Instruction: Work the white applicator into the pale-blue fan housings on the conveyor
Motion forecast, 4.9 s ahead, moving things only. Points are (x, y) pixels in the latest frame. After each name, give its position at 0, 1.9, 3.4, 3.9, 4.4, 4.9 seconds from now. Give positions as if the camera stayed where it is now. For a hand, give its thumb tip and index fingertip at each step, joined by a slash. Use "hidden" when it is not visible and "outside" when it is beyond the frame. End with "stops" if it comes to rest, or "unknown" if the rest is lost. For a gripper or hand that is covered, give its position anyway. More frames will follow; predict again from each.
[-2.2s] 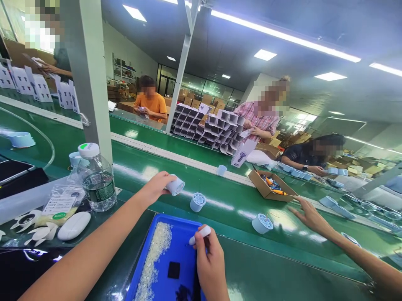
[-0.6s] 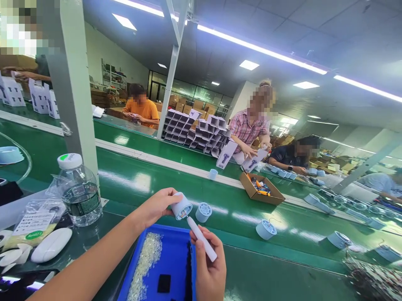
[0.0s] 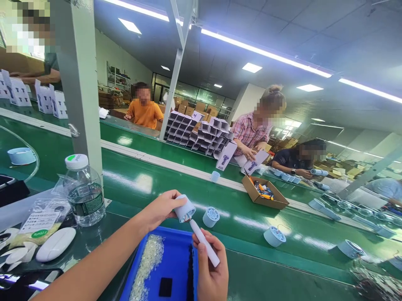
white applicator pen: (204, 242) (195, 238) (191, 248) (192, 272) stops
pale-blue fan housing: (185, 209) (179, 196) (181, 210) stops
pale-blue fan housing: hidden (107, 180) (116, 184) (123, 186) (136, 193) (153, 202)
left hand: (191, 199)/(182, 202) (180, 207)/(176, 191) (139, 197)/(130, 192) (139, 196)/(132, 193) (157, 194)/(152, 199) (160, 196)/(155, 198)
right hand: (205, 244)/(204, 238) (194, 244)/(190, 239) (187, 247)/(187, 253) (187, 259)/(194, 275) (185, 263)/(190, 278) (185, 263)/(189, 277)

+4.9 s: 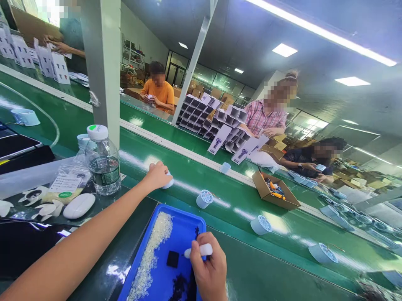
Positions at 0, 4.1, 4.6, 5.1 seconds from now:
white applicator pen: (199, 251) hidden hidden (200, 222)
pale-blue fan housing: (167, 181) hidden (191, 182) (202, 191)
left hand: (171, 177)/(167, 179) (198, 184)/(188, 175) (178, 192)/(188, 182) (159, 176)/(158, 170)

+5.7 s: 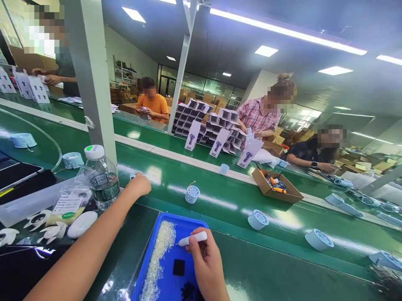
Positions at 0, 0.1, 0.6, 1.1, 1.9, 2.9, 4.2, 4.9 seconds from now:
white applicator pen: (193, 239) (193, 239) (197, 243) (201, 259) (192, 254) (215, 230) hidden (212, 229)
pale-blue fan housing: (134, 176) hidden hidden hidden (172, 182) (200, 196) (228, 190) (184, 188)
left hand: (151, 185)/(149, 186) (156, 185)/(151, 188) (161, 185)/(155, 190) (155, 182)/(152, 178) (178, 172)/(174, 176) (201, 189)/(194, 194) (212, 198)/(205, 192) (179, 196)/(185, 186)
right hand: (194, 237)/(191, 238) (193, 237)/(190, 239) (194, 238)/(195, 244) (196, 247)/(204, 263) (190, 245)/(191, 258) (232, 241)/(231, 227) unknown

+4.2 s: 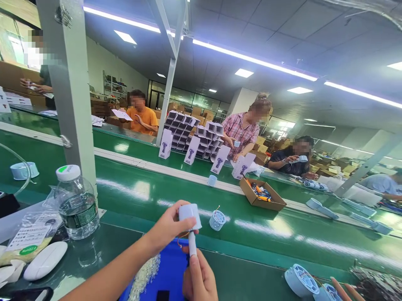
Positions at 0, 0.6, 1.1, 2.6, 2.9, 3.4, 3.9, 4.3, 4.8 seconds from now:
white applicator pen: hidden (198, 251) (191, 248) (178, 264) (178, 262) (187, 259) (199, 246) (198, 243) (195, 244)
pale-blue fan housing: (189, 217) (164, 210) (174, 223) stops
pale-blue fan housing: (53, 187) (53, 187) (53, 187) (142, 206) (149, 208) (150, 216) (156, 209) (155, 206) (154, 201)
left hand: (195, 216)/(190, 209) (165, 215)/(171, 204) (150, 209)/(147, 196) (154, 214)/(142, 221) (159, 215)/(146, 221) (154, 217)/(156, 211) (163, 204)/(157, 205) (163, 200)/(155, 202) (165, 190)/(158, 194)

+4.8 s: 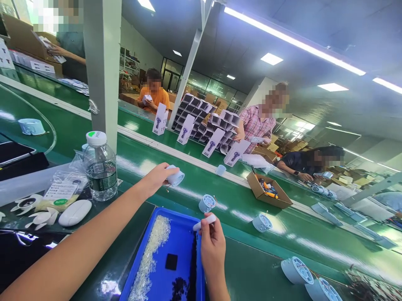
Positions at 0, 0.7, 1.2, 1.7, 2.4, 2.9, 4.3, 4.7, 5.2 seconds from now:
white applicator pen: (205, 222) (198, 225) (190, 242) (210, 226) (209, 227) (192, 228) (200, 230) (202, 229) (189, 231)
pale-blue fan housing: (175, 176) (178, 180) (183, 186) (197, 195) (198, 195) (210, 197) (207, 179) (188, 190) (203, 200)
left hand: (181, 169)/(172, 171) (184, 174)/(175, 176) (189, 179)/(183, 182) (198, 189)/(188, 192) (200, 191)/(190, 192) (195, 181)/(188, 195) (186, 194)/(193, 182) (176, 196)/(189, 189) (160, 178)/(159, 170)
right hand: (205, 220)/(202, 216) (197, 224)/(195, 221) (192, 241)/(189, 237) (211, 228)/(210, 223) (210, 228)/(207, 221) (193, 231)/(184, 227) (199, 228)/(195, 222) (201, 229)/(201, 231) (191, 228)/(188, 227)

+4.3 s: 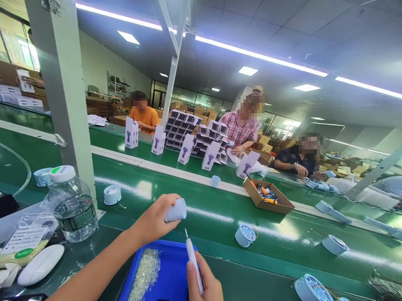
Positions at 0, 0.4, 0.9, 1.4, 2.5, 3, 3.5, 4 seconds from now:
white applicator pen: (193, 263) (193, 262) (179, 266) (183, 268) (199, 251) (203, 248) (191, 264) (198, 254)
pale-blue fan housing: (176, 210) (167, 220) (181, 231) stops
pale-blue fan housing: (112, 195) (112, 195) (112, 195) (116, 202) (149, 214) (149, 208) (150, 212) (163, 223)
left hand: (174, 220)/(180, 204) (166, 222)/(180, 212) (147, 204)/(147, 194) (141, 209)/(136, 207) (155, 215)/(156, 209) (160, 205)/(156, 206) (166, 199)/(163, 200) (177, 209)/(177, 212)
right hand: (190, 262)/(189, 252) (191, 262)/(193, 265) (181, 263)/(178, 261) (181, 265)/(179, 271) (197, 250)/(195, 251) (201, 246)/(199, 251) (189, 263)/(185, 266) (199, 261)/(199, 250)

